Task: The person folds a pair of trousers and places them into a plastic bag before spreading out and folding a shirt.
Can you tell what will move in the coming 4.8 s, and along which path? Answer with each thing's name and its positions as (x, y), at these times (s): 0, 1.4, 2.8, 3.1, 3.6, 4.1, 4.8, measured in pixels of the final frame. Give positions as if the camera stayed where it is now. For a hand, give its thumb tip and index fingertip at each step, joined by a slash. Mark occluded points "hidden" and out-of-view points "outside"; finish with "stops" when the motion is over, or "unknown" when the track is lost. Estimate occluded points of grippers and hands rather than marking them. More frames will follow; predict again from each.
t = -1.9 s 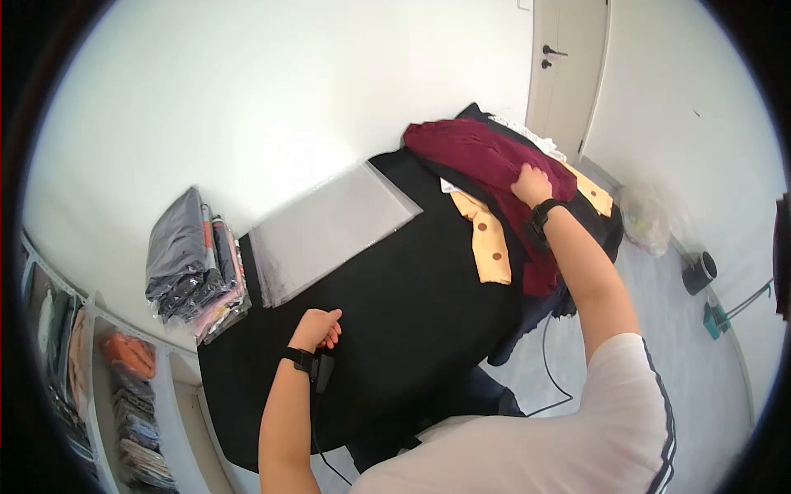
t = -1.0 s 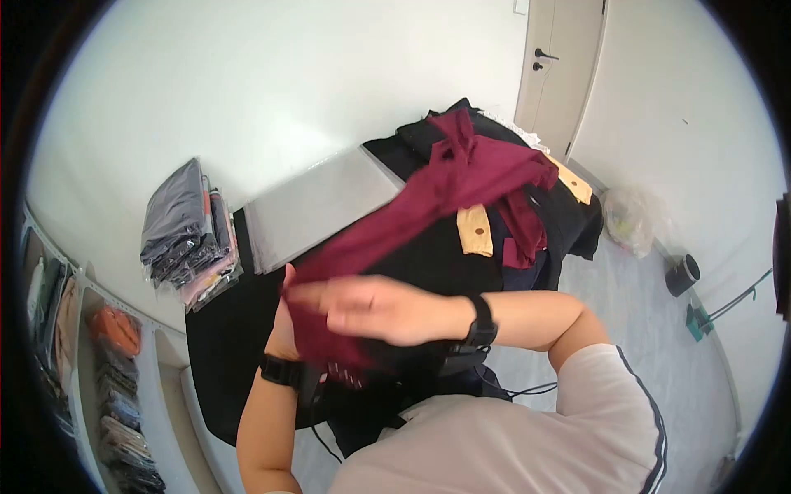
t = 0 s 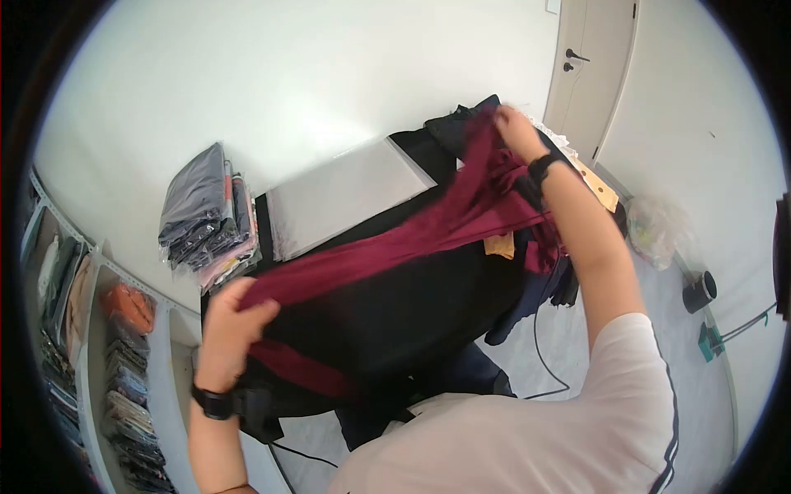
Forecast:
burgundy long-sleeved turtleneck shirt: (451, 222) (369, 208) (400, 286) (399, 291) (388, 286) (373, 269) (362, 278)
left hand: (276, 304)/(276, 284) (180, 173)/(185, 164) (250, 318)/(252, 307) (274, 368)/(284, 336) (256, 329)/(266, 317) (242, 256)/(248, 252) (291, 351)/(286, 354)
right hand: (495, 115)/(495, 112) (564, 71)/(553, 63) (494, 161)/(495, 158) (388, 189)/(399, 183) (387, 148)/(387, 154) (405, 120)/(400, 119) (528, 266)/(538, 263)

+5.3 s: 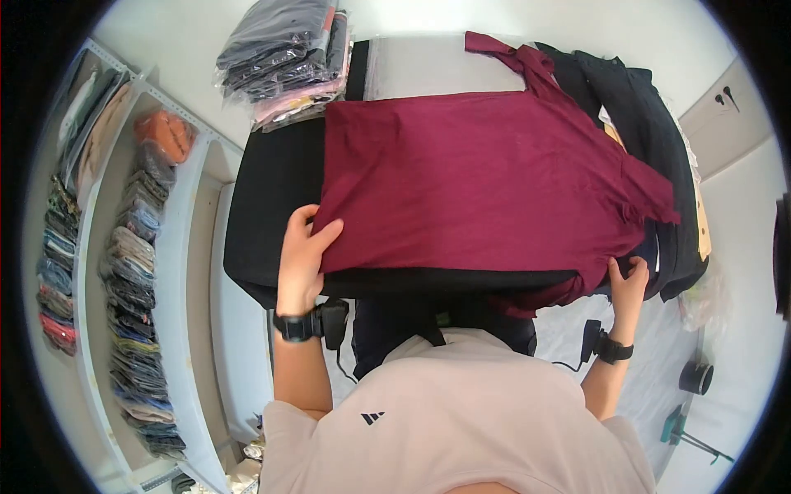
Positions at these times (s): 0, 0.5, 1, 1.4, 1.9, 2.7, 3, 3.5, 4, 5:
burgundy long-sleeved turtleneck shirt: (476, 183) (503, 181) (513, 188) (521, 186) (504, 189) (530, 201) (525, 199) (505, 194) (507, 196) (497, 171)
left hand: (339, 222)/(329, 207) (374, 280)/(358, 243) (331, 288)/(337, 263) (324, 282)/(330, 266) (332, 281)/(332, 265) (330, 281)/(332, 264) (330, 282)/(332, 264) (330, 280)/(333, 264) (331, 283)/(335, 264) (320, 200)/(317, 190)
right hand: (612, 261)/(632, 261) (600, 281)/(589, 281) (637, 285)/(626, 302) (663, 175)/(660, 183) (667, 223)/(661, 233) (645, 243)/(650, 246) (641, 219)/(641, 222) (611, 292)/(604, 300) (542, 311)/(541, 302) (655, 136)/(647, 133)

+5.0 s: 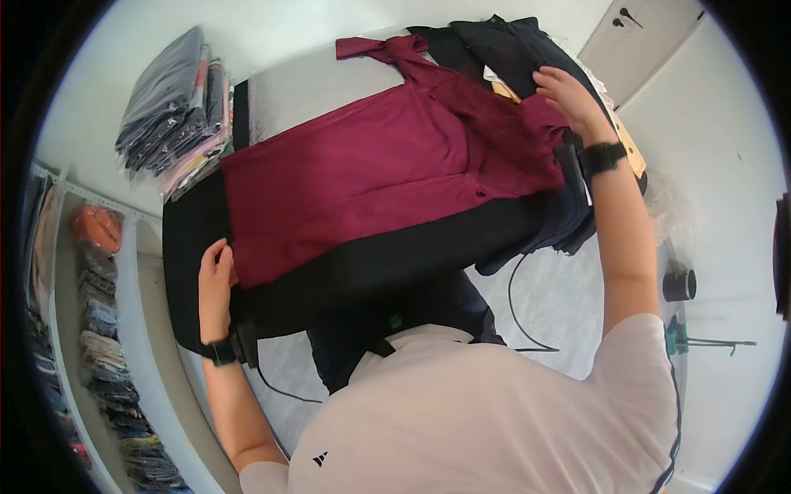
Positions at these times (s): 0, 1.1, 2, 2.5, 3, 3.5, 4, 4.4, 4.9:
burgundy long-sleeved turtleneck shirt: (383, 167) (429, 158) (462, 137) (458, 137) (421, 152) (381, 156) (365, 161) stops
left hand: (229, 252)/(226, 242) (366, 134)/(377, 115) (378, 6)/(380, 15) (361, 4)/(358, 13) (245, 179)/(249, 171) (240, 249)/(233, 241) (239, 242)/(235, 246) (212, 228)/(218, 239) (244, 258)/(230, 242)
right hand: (539, 73)/(532, 74) (561, 176)/(549, 160) (564, 173)/(554, 160) (560, 173)/(556, 161) (556, 167)/(555, 159) stops

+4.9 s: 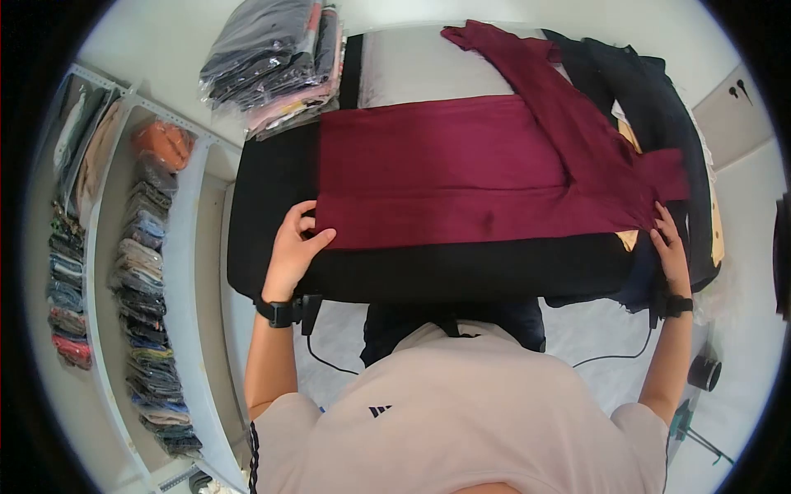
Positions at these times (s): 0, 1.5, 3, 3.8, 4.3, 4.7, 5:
burgundy long-sleeved turtleneck shirt: (482, 170) (537, 175) (479, 198) (504, 204) (534, 208) (543, 212) (532, 213)
left hand: (329, 228)/(316, 205) (329, 243)/(344, 230) (261, 223)/(267, 214) (457, 200)/(483, 191) (453, 178)/(471, 175) (287, 126)/(302, 100) (271, 151)/(286, 124)
right hand: (653, 232)/(651, 222) (657, 228)/(656, 231) (511, 56)/(513, 56) (654, 240)/(652, 225) (634, 252)/(639, 233) (635, 256)/(645, 252) (637, 265)/(647, 260)

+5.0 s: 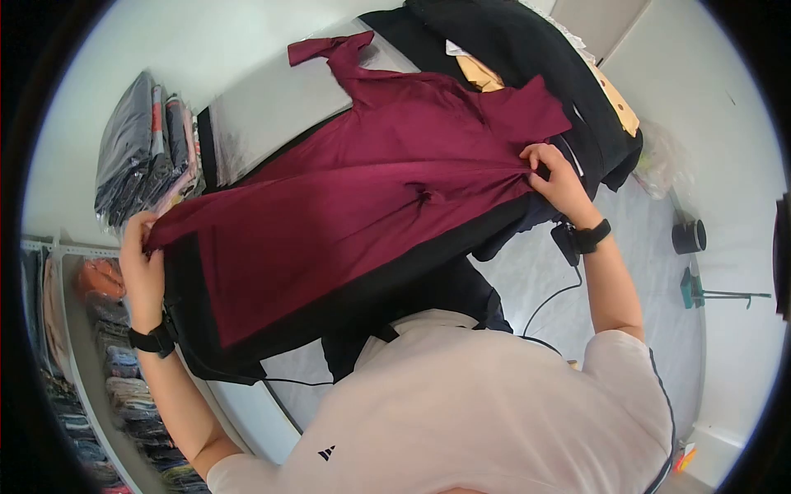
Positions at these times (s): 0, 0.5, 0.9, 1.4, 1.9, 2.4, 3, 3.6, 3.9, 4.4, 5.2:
burgundy long-sleeved turtleneck shirt: (368, 191) (341, 202) (325, 213) (315, 216) (326, 208) (321, 212) (325, 211) (330, 211) (329, 210) (331, 208) (345, 202)
left hand: (158, 252)/(156, 226) (206, 324)/(199, 317) (218, 334)/(214, 328) (215, 347)/(215, 326) (252, 331)/(247, 315) (224, 321)/(221, 314) (210, 312)/(201, 296) (216, 320)/(203, 298) (212, 312)/(204, 309) (207, 299)/(200, 293) (362, 266)/(362, 258)
right hand: (532, 178)/(538, 168) (534, 180)/(527, 165) (534, 177)/(527, 166) (537, 185)/(515, 164) (438, 190)/(433, 174) (443, 181)/(443, 172) (454, 183)/(449, 171) (513, 181)/(507, 170) (518, 174)/(514, 172) (518, 180)/(517, 178) (441, 187)/(442, 175)

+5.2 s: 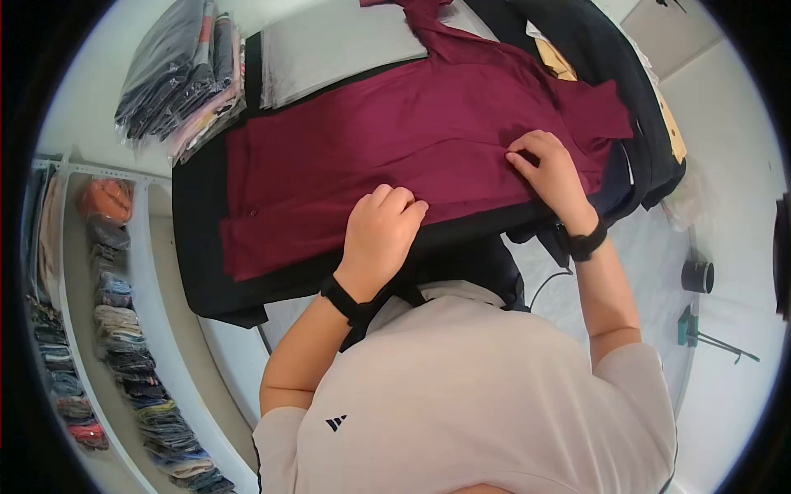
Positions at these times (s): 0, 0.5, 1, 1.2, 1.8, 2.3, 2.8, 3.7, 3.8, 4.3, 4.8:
left hand: (418, 218)/(420, 209) (416, 238)/(421, 231) (274, 210)/(273, 192) (277, 204)/(273, 196) (268, 192)/(263, 193) (299, 249)/(281, 208) (225, 217)/(220, 178) (242, 150)/(245, 123) stops
right hand: (512, 156)/(515, 145) (515, 147)/(514, 142) (543, 166)/(545, 154) (540, 163)/(542, 155) (546, 160)/(549, 155) (475, 204)/(475, 160) (580, 127)/(581, 96) (477, 1)/(474, 4) (487, 0)/(483, 3) outside (475, 43)/(475, 30)

